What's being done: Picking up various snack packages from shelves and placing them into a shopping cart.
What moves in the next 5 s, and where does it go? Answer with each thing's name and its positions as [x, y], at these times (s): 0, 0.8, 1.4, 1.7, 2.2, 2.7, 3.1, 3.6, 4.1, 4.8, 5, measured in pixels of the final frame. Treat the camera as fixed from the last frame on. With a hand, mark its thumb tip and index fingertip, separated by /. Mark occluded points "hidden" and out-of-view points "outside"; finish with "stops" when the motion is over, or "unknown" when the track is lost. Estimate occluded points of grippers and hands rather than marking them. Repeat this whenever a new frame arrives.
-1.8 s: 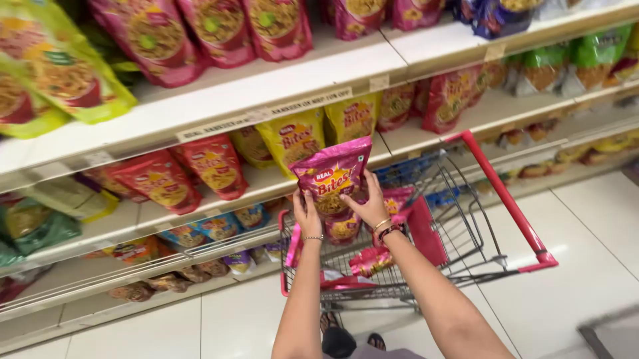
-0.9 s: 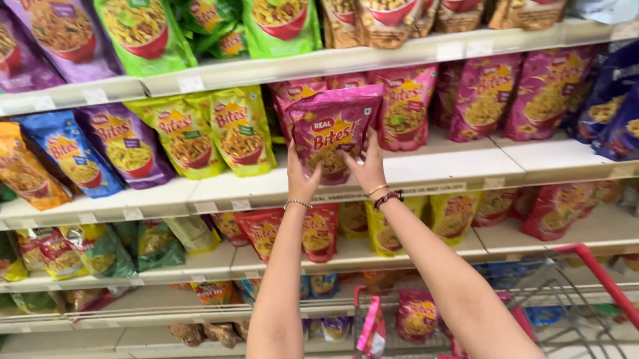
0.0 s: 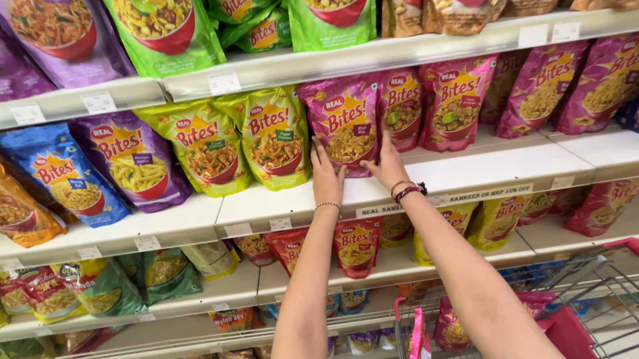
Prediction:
magenta Real Bites Bhel Mix pouch: [344, 125] [343, 124] [320, 141] stops
pink Real Bites pouch with lime picture: outside outside outside outside outside outside outside [489, 345] [483, 309] [477, 277] [473, 234]
left hand: [346, 168]/[314, 138] [343, 171]/[322, 146] [346, 170]/[328, 145] [391, 203]/[386, 178] [460, 288]/[463, 265] outside/[469, 341] outside/[469, 343] outside/[469, 343] [460, 305]/[460, 304] [437, 259]/[440, 255] [429, 238]/[421, 230]
right hand: [360, 164]/[383, 123] [360, 167]/[383, 127] [371, 165]/[384, 135] [415, 183]/[429, 157] [482, 284]/[500, 264] outside outside outside [494, 336]/[496, 321] [500, 316]/[499, 289] [494, 275]/[497, 249]

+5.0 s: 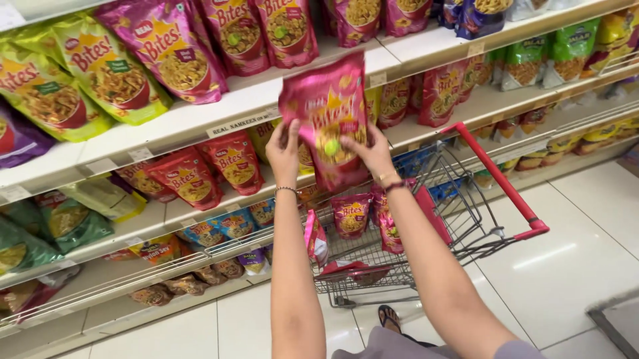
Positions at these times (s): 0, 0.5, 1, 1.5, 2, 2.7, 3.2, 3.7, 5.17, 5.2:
pink Real Bites pouch with lime picture: [329, 118] [278, 36] [249, 41] [248, 42] [238, 19] stops
magenta Real Bites Bhel Mix pouch: [350, 214] [350, 214] [350, 214] [350, 214] [350, 214] [350, 214] [356, 220] [358, 228] [327, 0] outside
left hand: [292, 125]/[291, 123] [285, 97]/[248, 56] [260, 88]/[235, 60] [253, 89]/[236, 68] [279, 125]/[268, 104] [342, 214]/[335, 198] [354, 229]/[330, 213] [354, 228]/[340, 219] [323, 32]/outside [324, 32]/outside
right hand: [342, 143]/[347, 126] [290, 55]/[294, 44] [278, 83]/[283, 43] [280, 82]/[284, 56] [301, 116]/[297, 91] [367, 214]/[370, 195] [369, 224]/[377, 208] [371, 225]/[378, 226] [333, 34]/outside [332, 31]/outside

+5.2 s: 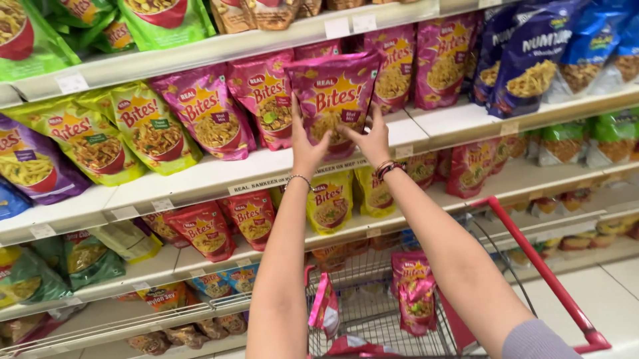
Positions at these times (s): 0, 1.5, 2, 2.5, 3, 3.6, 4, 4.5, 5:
magenta Real Bites Bhel Mix pouch: [334, 101] [313, 82] stops
pink Real Bites pouch with lime picture: [416, 304] [416, 304] [416, 304] [416, 304] [412, 297] [413, 301] [413, 282] [393, 238] [326, 182]
left hand: [331, 129]/[293, 92] [337, 145]/[314, 128] [380, 215]/[375, 197] [400, 284]/[393, 262] [409, 297]/[398, 278] [408, 294]/[399, 285] [412, 287]/[397, 268] [376, 231]/[372, 222] [285, 156]/[297, 172]
right hand: [339, 126]/[363, 98] [358, 135]/[362, 111] [401, 205]/[401, 186] [422, 285]/[427, 268] [421, 311]/[430, 301] [418, 308]/[419, 303] [424, 288]/[426, 283] [397, 221]/[406, 229] [351, 181]/[345, 173]

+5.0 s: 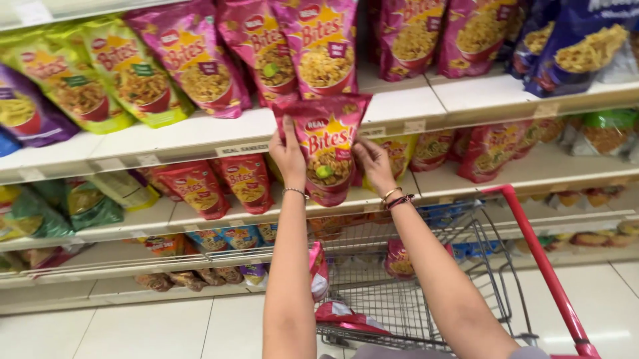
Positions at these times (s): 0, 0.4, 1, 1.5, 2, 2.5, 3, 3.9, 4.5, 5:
pink Real Bites pouch with lime picture: [326, 148] [250, 108] [155, 59] [139, 57] [144, 56] [150, 61] stops
magenta Real Bites Bhel Mix pouch: [399, 259] [399, 259] [399, 259] [399, 259] [399, 259] [399, 259] [399, 259] [399, 259] [405, 247] [403, 250]
left hand: [285, 117]/[297, 135] [201, 81]/[222, 94] [99, 29]/[129, 52] [128, 55]/[103, 39] [191, 102]/[145, 70] [179, 108]/[153, 84] [251, 156]/[240, 130] [367, 255]/[362, 236] [386, 250]/[377, 229] [387, 246]/[382, 243]
right hand: [352, 150]/[348, 140] [289, 113]/[286, 106] [220, 60]/[222, 63] [187, 107]/[207, 52] [186, 103]/[194, 53] [208, 102]/[208, 70] [266, 146]/[271, 120] [394, 259]/[414, 243] [416, 261]/[424, 255] [416, 253]/[425, 246]

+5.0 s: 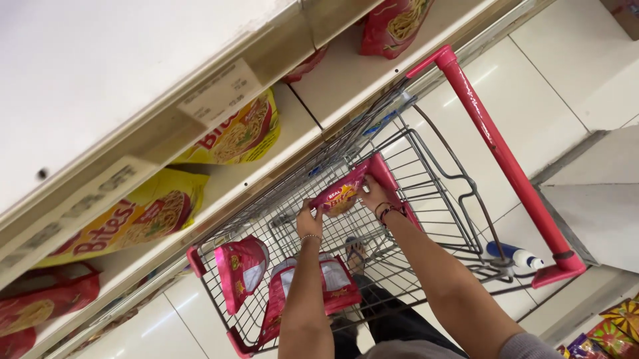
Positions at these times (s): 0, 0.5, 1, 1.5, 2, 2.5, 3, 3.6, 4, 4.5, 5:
magenta Real Bites Bhel Mix pouch: [339, 195] [341, 216] [275, 249] outside outside outside outside outside outside outside outside
left hand: [321, 204]/[314, 202] [313, 227]/[305, 224] [212, 309]/[209, 286] outside outside outside outside outside outside outside [204, 301]/[165, 290]
right hand: [353, 189]/[359, 173] [362, 202]/[370, 185] [301, 291]/[322, 236] outside/[44, 314] outside outside outside outside [13, 133]/outside [22, 148]/outside [227, 264]/[206, 236]

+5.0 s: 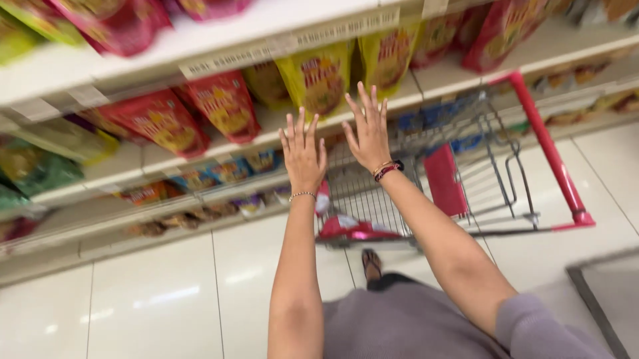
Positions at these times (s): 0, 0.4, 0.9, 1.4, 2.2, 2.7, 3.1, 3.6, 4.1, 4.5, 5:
pink Real Bites pouch with lime picture: [323, 197] [323, 197] [324, 199] [335, 192] [355, 195] [362, 151] [354, 38] outside outside outside outside
left hand: [321, 139]/[313, 114] [328, 223]/[315, 221] [325, 217]/[300, 228] [336, 200]/[317, 189] [352, 207]/[339, 191] [352, 167]/[333, 147] [325, 93]/[287, 48] [332, 48]/outside [331, 38]/outside [301, 55]/outside [313, 58]/outside
right hand: [345, 121]/[347, 93] [358, 207]/[356, 187] [333, 225]/[327, 201] [344, 204]/[349, 198] [371, 190]/[377, 182] [364, 183]/[385, 151] [351, 93]/[379, 57] [340, 18]/outside [336, 11]/outside [347, 42]/outside [354, 41]/outside

